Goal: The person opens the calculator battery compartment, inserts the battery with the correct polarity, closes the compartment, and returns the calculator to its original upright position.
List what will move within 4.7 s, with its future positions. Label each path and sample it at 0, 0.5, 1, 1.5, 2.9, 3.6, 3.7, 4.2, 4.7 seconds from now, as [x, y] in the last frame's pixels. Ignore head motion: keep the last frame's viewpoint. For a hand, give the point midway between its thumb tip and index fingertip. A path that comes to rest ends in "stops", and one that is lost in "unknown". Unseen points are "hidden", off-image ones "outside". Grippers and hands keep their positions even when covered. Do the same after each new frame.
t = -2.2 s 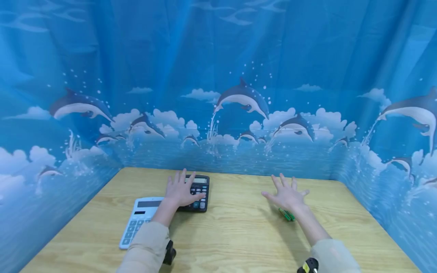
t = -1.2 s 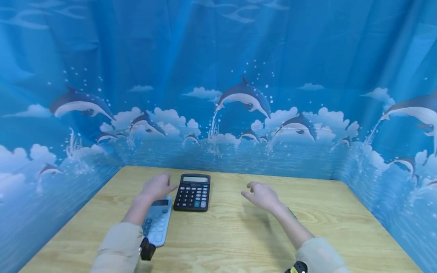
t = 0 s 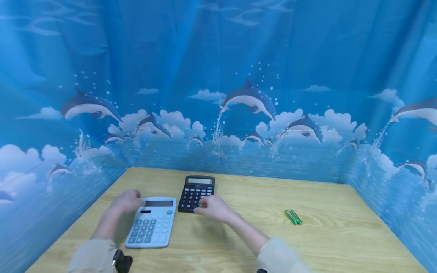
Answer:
light blue calculator: [153, 222] [153, 222] [153, 222] [154, 222] [156, 214] [174, 205] [177, 204] [191, 202] [206, 199]
left hand: [141, 200] [140, 210] [143, 214] [141, 215] [141, 210] [159, 200] [162, 200] [177, 198] [192, 196]
right hand: [196, 209] [177, 216] [169, 224] [169, 227] [167, 218] [188, 207] [191, 206] [205, 201] [219, 200]

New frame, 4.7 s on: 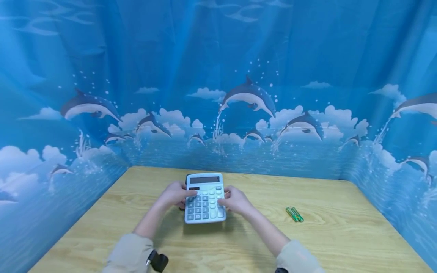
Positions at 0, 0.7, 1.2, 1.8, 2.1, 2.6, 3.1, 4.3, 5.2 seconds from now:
light blue calculator: [205, 198] [224, 198] [235, 199] [242, 198] [245, 197] [244, 198] [247, 192] [241, 182] [238, 185]
left hand: [193, 195] [213, 194] [221, 196] [228, 196] [230, 196] [230, 197] [235, 191] [240, 177] [232, 177]
right hand: [220, 198] [239, 198] [247, 200] [256, 199] [257, 201] [254, 202] [257, 195] [248, 191] [236, 194]

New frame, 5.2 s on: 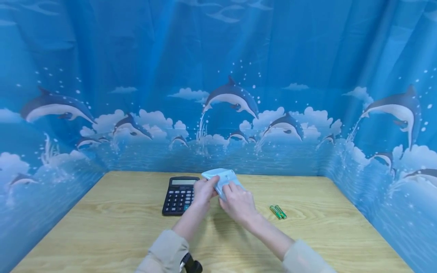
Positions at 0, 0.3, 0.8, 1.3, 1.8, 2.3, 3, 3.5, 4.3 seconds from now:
light blue calculator: [223, 186] [223, 188] [225, 194] [231, 199] [232, 204] [233, 211] [232, 217] stops
light blue battery cover: hidden hidden [225, 180] [231, 187] [233, 191] [233, 198] [232, 205] stops
left hand: [217, 178] [214, 179] [213, 183] [220, 187] [219, 191] [217, 197] [215, 205] [214, 208] [215, 210]
right hand: [222, 196] [224, 195] [239, 184] [242, 188] [243, 192] [245, 200] [243, 205] stops

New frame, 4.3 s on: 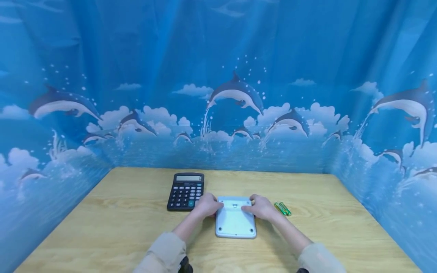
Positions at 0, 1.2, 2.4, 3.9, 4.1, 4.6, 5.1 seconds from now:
left hand: [219, 207] [234, 228] [231, 235] stops
right hand: [246, 205] [241, 202] [234, 204] stops

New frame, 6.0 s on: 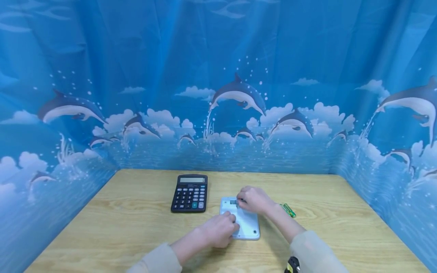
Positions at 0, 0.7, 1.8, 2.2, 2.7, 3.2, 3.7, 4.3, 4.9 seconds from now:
light blue battery cover: [235, 199] [236, 199] [238, 196] [244, 192] [262, 194] [265, 198] stops
right hand: [237, 201] [236, 199] [238, 195] [246, 191] [264, 194] [269, 198] [270, 200] [269, 200] [283, 203]

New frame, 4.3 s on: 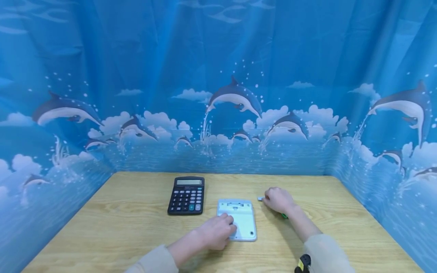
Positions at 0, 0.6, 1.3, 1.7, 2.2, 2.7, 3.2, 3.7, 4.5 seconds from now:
green battery: [286, 211] [286, 211] [286, 211] [290, 212] [289, 205] [289, 196] [276, 189] [256, 188] [236, 195]
right hand: [265, 202] [280, 204] [284, 207] [288, 207] [291, 206] [289, 198] [275, 189] [254, 188] [232, 197]

